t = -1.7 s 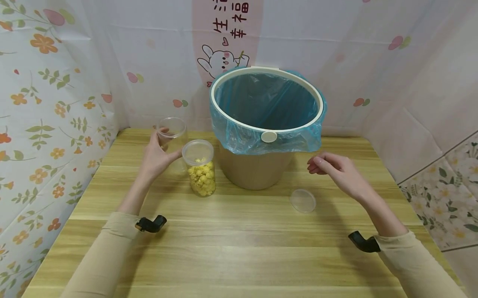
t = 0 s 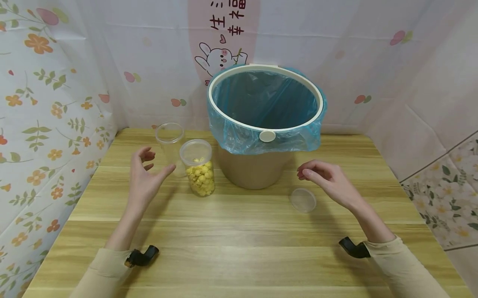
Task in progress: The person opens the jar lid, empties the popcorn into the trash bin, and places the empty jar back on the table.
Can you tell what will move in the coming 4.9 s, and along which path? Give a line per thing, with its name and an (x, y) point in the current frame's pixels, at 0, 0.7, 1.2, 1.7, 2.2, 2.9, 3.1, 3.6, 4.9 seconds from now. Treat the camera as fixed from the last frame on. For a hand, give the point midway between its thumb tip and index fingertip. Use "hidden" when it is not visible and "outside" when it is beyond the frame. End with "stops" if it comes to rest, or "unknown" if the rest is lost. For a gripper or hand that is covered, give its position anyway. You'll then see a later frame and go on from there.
clear plastic popcorn jar: (199, 169) (199, 169) (199, 168) (199, 168) (203, 170) (218, 178) (224, 181) (241, 189) (252, 189)
clear round jar lid: (196, 151) (196, 151) (196, 152) (197, 152) (202, 154) (224, 170) (231, 174) (258, 186) (283, 187)
left hand: (163, 156) (178, 165) (197, 166) (202, 167) (207, 169) (224, 182) (229, 184) (244, 189) (259, 188)
right hand: (304, 174) (299, 174) (293, 175) (289, 177) (290, 178) (297, 176) (298, 174) (292, 178) (288, 184)

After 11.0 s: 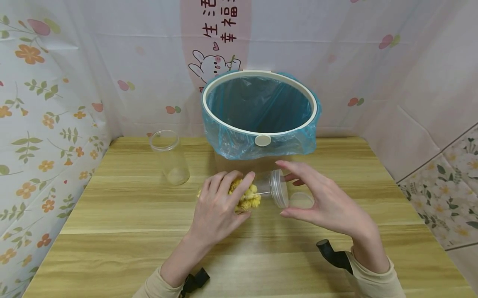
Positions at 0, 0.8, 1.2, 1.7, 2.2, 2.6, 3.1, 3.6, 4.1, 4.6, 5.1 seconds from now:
clear round jar lid: (280, 188) (280, 188) (280, 188) (280, 188) (280, 188) (281, 188) (285, 187) (291, 186) (299, 185) (307, 186) (314, 187)
right hand: (284, 189) (281, 189) (283, 188) (281, 186) (281, 192) (283, 192) (289, 188) (295, 186) (302, 186) (309, 186) (314, 187)

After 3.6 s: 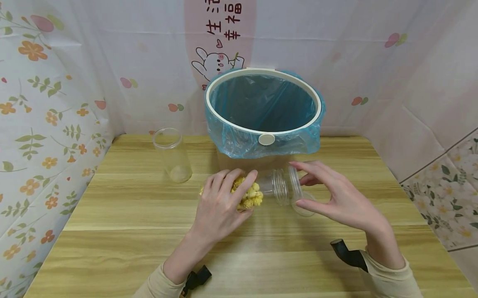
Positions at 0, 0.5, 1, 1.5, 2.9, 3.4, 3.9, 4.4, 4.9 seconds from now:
clear round jar lid: (295, 185) (303, 185) (310, 185) (317, 186) (330, 200) (329, 202) stops
right hand: (298, 185) (305, 185) (312, 186) (318, 187) (329, 202) (327, 207) (326, 204) (324, 185) (326, 167)

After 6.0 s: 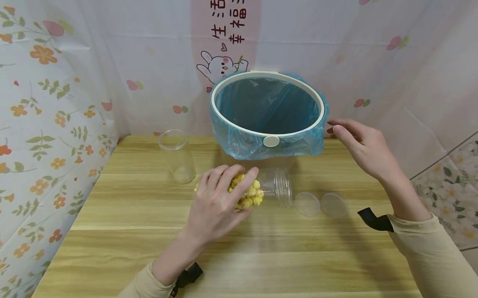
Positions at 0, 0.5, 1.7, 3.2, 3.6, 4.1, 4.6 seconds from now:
clear plastic popcorn jar: (245, 188) (236, 184) (213, 158) (202, 95) (201, 89) (204, 83) (211, 75)
left hand: (254, 187) (247, 183) (225, 154) (216, 90) (214, 84) (220, 78) (228, 72)
right hand: (334, 126) (332, 116) (320, 116) stops

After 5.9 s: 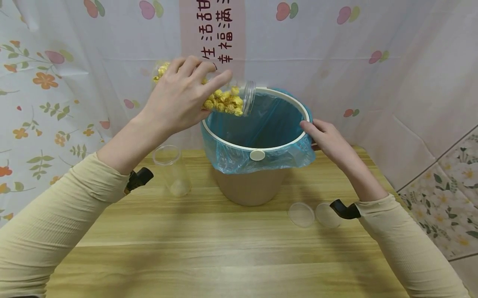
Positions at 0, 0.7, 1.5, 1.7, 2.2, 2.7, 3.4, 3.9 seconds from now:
clear plastic popcorn jar: (204, 89) (207, 86) (206, 84) (206, 84) (207, 82) (208, 80) (211, 77) (216, 76)
left hand: (220, 90) (220, 87) (220, 85) (220, 83) (220, 83) (222, 83) (227, 82) (231, 86)

